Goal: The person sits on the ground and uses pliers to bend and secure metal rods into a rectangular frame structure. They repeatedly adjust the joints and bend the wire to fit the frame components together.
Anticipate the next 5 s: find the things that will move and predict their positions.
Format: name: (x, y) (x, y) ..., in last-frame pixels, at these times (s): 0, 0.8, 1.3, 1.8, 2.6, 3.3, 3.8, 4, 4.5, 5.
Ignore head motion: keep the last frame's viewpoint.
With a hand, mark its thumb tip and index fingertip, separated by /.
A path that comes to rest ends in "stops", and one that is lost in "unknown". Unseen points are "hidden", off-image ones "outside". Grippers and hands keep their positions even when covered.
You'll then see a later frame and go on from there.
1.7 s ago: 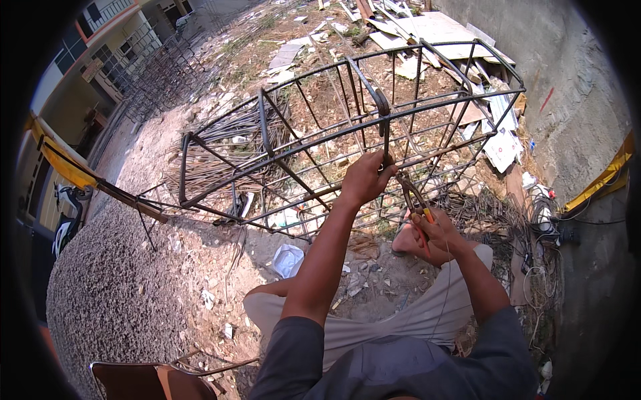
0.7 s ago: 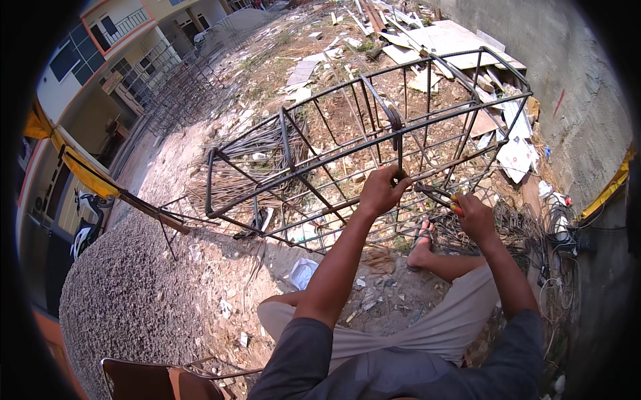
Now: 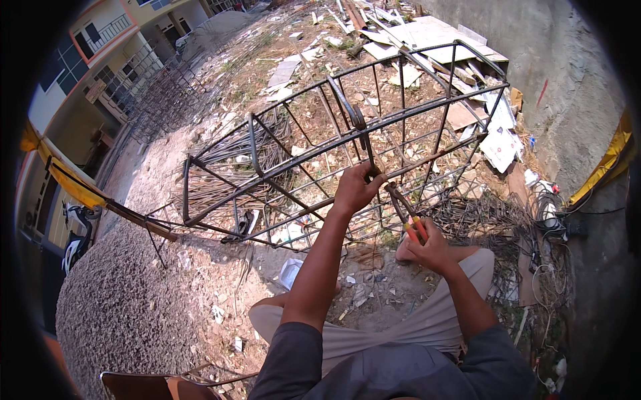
pliers with orange and yellow handles: (409, 217) (407, 226) (429, 200) (421, 208) (410, 216) (419, 195) (396, 222) (397, 224) (410, 220) (413, 217)
right hand: (409, 242)/(417, 224) (405, 243)/(391, 247) (437, 207)/(439, 195) (422, 217)/(428, 207) (417, 233)/(427, 208) (428, 197)/(432, 180) (392, 232)/(380, 238) (398, 238)/(380, 242) (418, 247)/(404, 244) (412, 229)/(420, 224)

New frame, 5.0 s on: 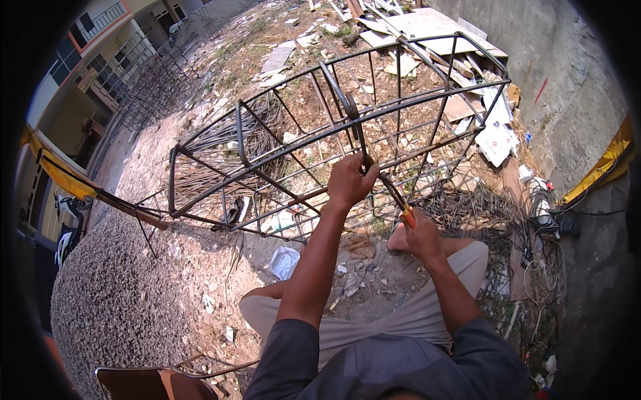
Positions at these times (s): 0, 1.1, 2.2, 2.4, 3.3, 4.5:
pliers with orange and yellow handles: (403, 207) (401, 208) (396, 203) (398, 204) (402, 202) (420, 198)
thin tie wire: hidden hidden (375, 248) (367, 234) hidden hidden
left hand: (376, 167)/(369, 166) (385, 179)/(362, 152) (380, 241)/(386, 235) (371, 233)/(376, 229) (363, 170)/(361, 169) (368, 173)/(366, 172)
right hand: (402, 219)/(410, 214) (400, 223)/(404, 207) (394, 214)/(397, 201) (398, 213)/(402, 197) (404, 212)/(410, 190) (423, 207)/(410, 218)

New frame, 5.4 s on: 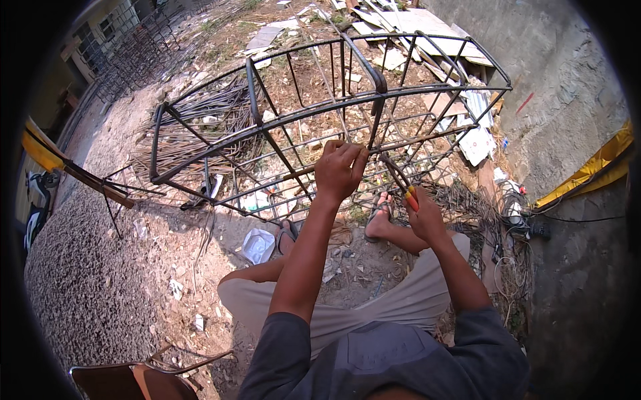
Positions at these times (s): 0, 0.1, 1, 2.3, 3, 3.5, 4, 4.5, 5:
pliers with orange and yellow handles: (405, 188) (399, 200) (398, 192) (418, 179) (396, 196) (400, 192) (394, 195) (383, 197) (392, 199)
right hand: (403, 202)/(409, 189) (393, 216)/(389, 209) (395, 207)/(395, 193) (420, 193)/(425, 194) (396, 220)/(389, 209) (399, 210)/(413, 187) (387, 213)/(393, 195) (376, 214)/(373, 206) (394, 201)/(398, 185)

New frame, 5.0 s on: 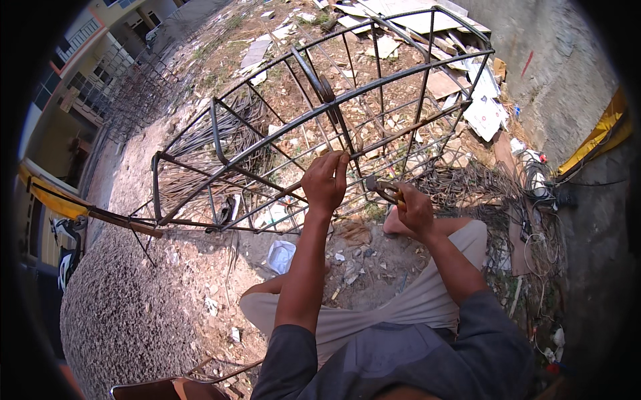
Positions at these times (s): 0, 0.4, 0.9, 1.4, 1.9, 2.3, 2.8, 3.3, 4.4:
pliers with orange and yellow handles: (395, 196) (389, 178) (395, 185) (392, 175) (450, 244) (461, 266) (465, 263) (472, 256) (470, 255)
thin tie wire: hidden hidden hidden hidden hidden hidden hidden (384, 200) (399, 189)
left hand: (346, 156)/(344, 155) (344, 156)/(341, 156) (342, 156)/(340, 156) (340, 157)/(340, 157) (340, 157)/(339, 156) (346, 165)/(346, 160) (386, 193)/(394, 195) (375, 185)/(384, 180) (390, 170)/(390, 156)
right hand: (398, 197)/(398, 181) (397, 189)/(395, 176) (397, 186)/(398, 178) (393, 182)/(396, 175) (441, 253)/(453, 242) (455, 276)/(474, 262) (459, 275)/(482, 259) (466, 270)/(480, 261) (459, 261)/(483, 243)

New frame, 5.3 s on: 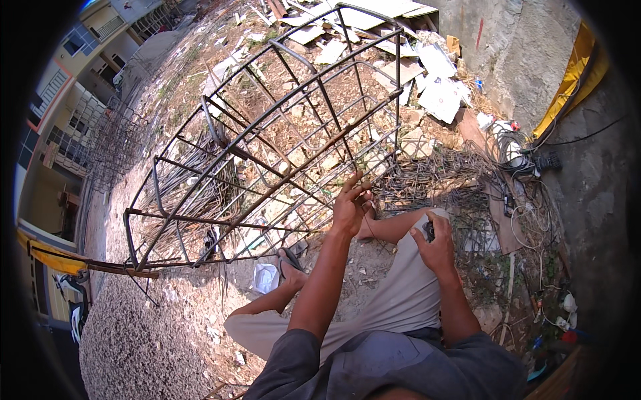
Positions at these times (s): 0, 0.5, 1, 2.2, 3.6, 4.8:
pliers with orange and yellow handles: (433, 243) (442, 257) stops
rusty rebar rod with bent ends: (221, 294) (221, 294) (221, 294) (221, 294) (210, 277) (202, 305)
thin tie wire: (368, 205) (369, 220) (360, 225) (266, 267) hidden (262, 282)
left hand: (358, 188)/(359, 173) (356, 191)/(362, 178) (345, 200)/(351, 190) (225, 280)/(221, 273) (234, 285)/(235, 284) (221, 339)/(220, 355)
right hand: (413, 231)/(429, 211) (377, 242)/(378, 229) (364, 243)/(358, 240) (310, 260)/(304, 255) (288, 262)/(289, 262) (276, 287)/(273, 286)

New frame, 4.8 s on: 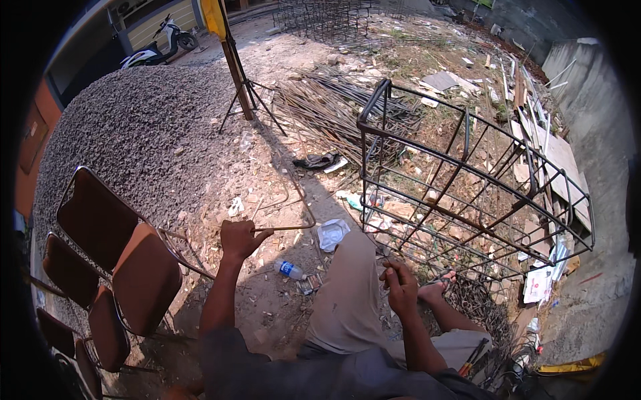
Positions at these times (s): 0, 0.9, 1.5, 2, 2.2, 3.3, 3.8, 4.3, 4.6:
rusty rebar rod with bent ends: (299, 196) (379, 245) (386, 263) (418, 292) (439, 305) (443, 311) (461, 318) (494, 318) (498, 317)
left hand: (272, 233)/(249, 238) (370, 290)/(354, 281) (337, 210)/(325, 206) (344, 228)/(354, 234) (379, 258)/(387, 262) (463, 372)/(459, 377) (476, 348)/(471, 355) (486, 268)/(486, 276) (474, 257)/(473, 260)
right hand: (390, 268)/(384, 263) (379, 294)/(390, 284) (446, 306)/(442, 308) (510, 335)/(501, 337) (533, 357)/(525, 362) outside outside outside outside

